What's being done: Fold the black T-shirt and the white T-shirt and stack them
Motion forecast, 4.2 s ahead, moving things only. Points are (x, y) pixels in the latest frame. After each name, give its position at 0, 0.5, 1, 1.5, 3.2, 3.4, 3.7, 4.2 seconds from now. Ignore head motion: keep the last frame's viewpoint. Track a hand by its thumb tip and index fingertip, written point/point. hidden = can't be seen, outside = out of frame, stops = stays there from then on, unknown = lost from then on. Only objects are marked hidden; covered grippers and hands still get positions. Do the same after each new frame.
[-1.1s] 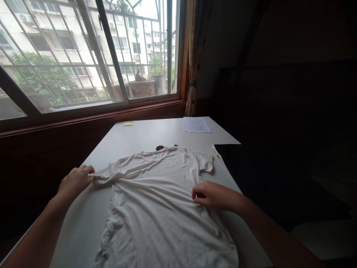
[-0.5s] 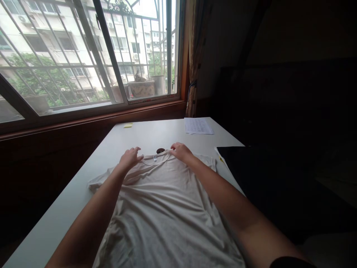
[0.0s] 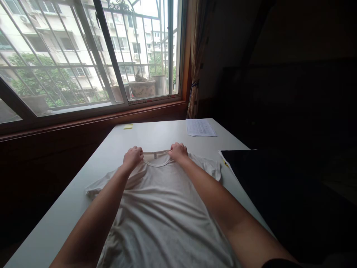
left hand: (141, 155)/(142, 155) (144, 152)/(142, 154) (144, 152)/(145, 150) (136, 164)/(140, 158) (96, 169)/(96, 171) (97, 169)/(99, 167) (115, 166)/(115, 166) (123, 162)/(122, 166)
right hand: (171, 152)/(171, 151) (175, 150)/(174, 149) (173, 150)/(171, 148) (175, 159)/(172, 153) (210, 159)/(211, 157) (212, 160)/(211, 158) (199, 153)/(199, 154) (187, 154)/(187, 154)

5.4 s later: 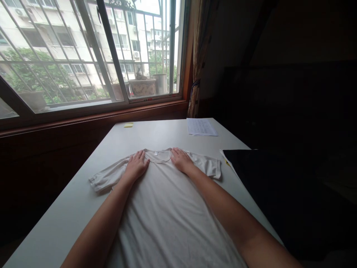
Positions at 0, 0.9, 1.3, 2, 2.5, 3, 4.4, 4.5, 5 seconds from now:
left hand: (148, 160)/(145, 152) (144, 160)/(142, 153) (146, 157)/(143, 150) (179, 147)/(176, 146) (178, 147)/(174, 142) (184, 154)/(187, 149) (185, 161)/(186, 154) (185, 161)/(187, 154) (215, 191)/(225, 192)
right hand: (171, 157)/(171, 150) (196, 154)/(196, 149) (198, 154)/(196, 150) (198, 154)/(196, 151) (198, 155)/(196, 151) (198, 154)/(198, 151) (228, 172)/(221, 174) (228, 174)/(224, 178) (222, 162)/(220, 161)

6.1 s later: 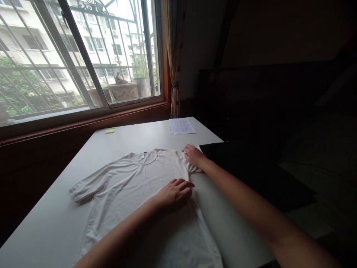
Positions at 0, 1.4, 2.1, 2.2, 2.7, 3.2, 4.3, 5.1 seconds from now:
white T-shirt: (146, 208) (145, 210) (142, 210) (139, 210) (143, 210) (142, 209) (143, 204) (143, 199)
left hand: (189, 198)/(191, 196) (74, 186)/(72, 184) (66, 179)/(65, 181) (64, 179)/(64, 181) (122, 168)/(123, 162) (121, 166)/(120, 159) (122, 163)/(120, 157) (122, 159)/(121, 153)
right hand: (185, 154)/(182, 152) (178, 160)/(177, 153) (176, 160)/(175, 153) (174, 160)/(173, 153) (151, 162)/(150, 155) (147, 161)/(147, 153) (149, 156)/(151, 148) (149, 153)/(150, 145)

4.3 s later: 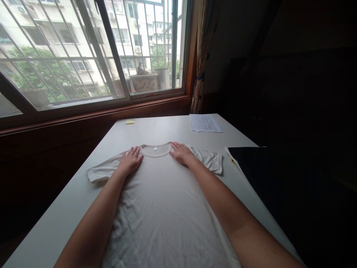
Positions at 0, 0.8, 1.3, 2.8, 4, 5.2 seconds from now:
white T-shirt: (161, 199) (161, 195) (160, 194) (162, 196) (161, 210) (161, 225)
left hand: (142, 155)/(140, 149) (142, 151)/(140, 145) (142, 151)/(140, 144) (141, 161)/(143, 152) outside/(91, 254) outside
right hand: (170, 151)/(171, 143) (169, 148)/(170, 140) (170, 148)/(170, 140) (204, 159)/(200, 154) (227, 239)/(217, 214) outside/(243, 248)

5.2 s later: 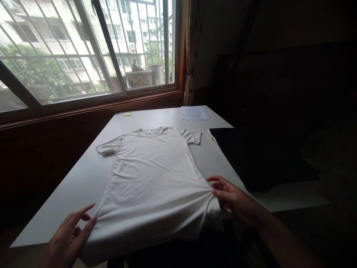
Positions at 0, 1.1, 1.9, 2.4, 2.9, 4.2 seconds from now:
white T-shirt: (153, 173) (154, 173) (158, 169) (158, 162) (158, 157) (154, 157)
left hand: (94, 222)/(93, 207) (136, 178)/(138, 166) (137, 143)/(133, 139) (138, 138)/(134, 134) (139, 134)/(135, 130) (110, 220)/(116, 214)
right hand: (211, 189)/(207, 182) (181, 167)/(178, 158) (177, 138)/(179, 134) (176, 134)/(178, 129) (175, 130)/(177, 126) (193, 169)/(189, 168)

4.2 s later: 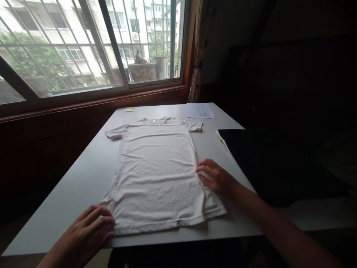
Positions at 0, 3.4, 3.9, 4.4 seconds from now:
white T-shirt: (157, 161) (156, 168) stops
right hand: (201, 177)/(196, 175) (226, 218)/(218, 216) (232, 226)/(226, 229) (224, 220)/(227, 229)

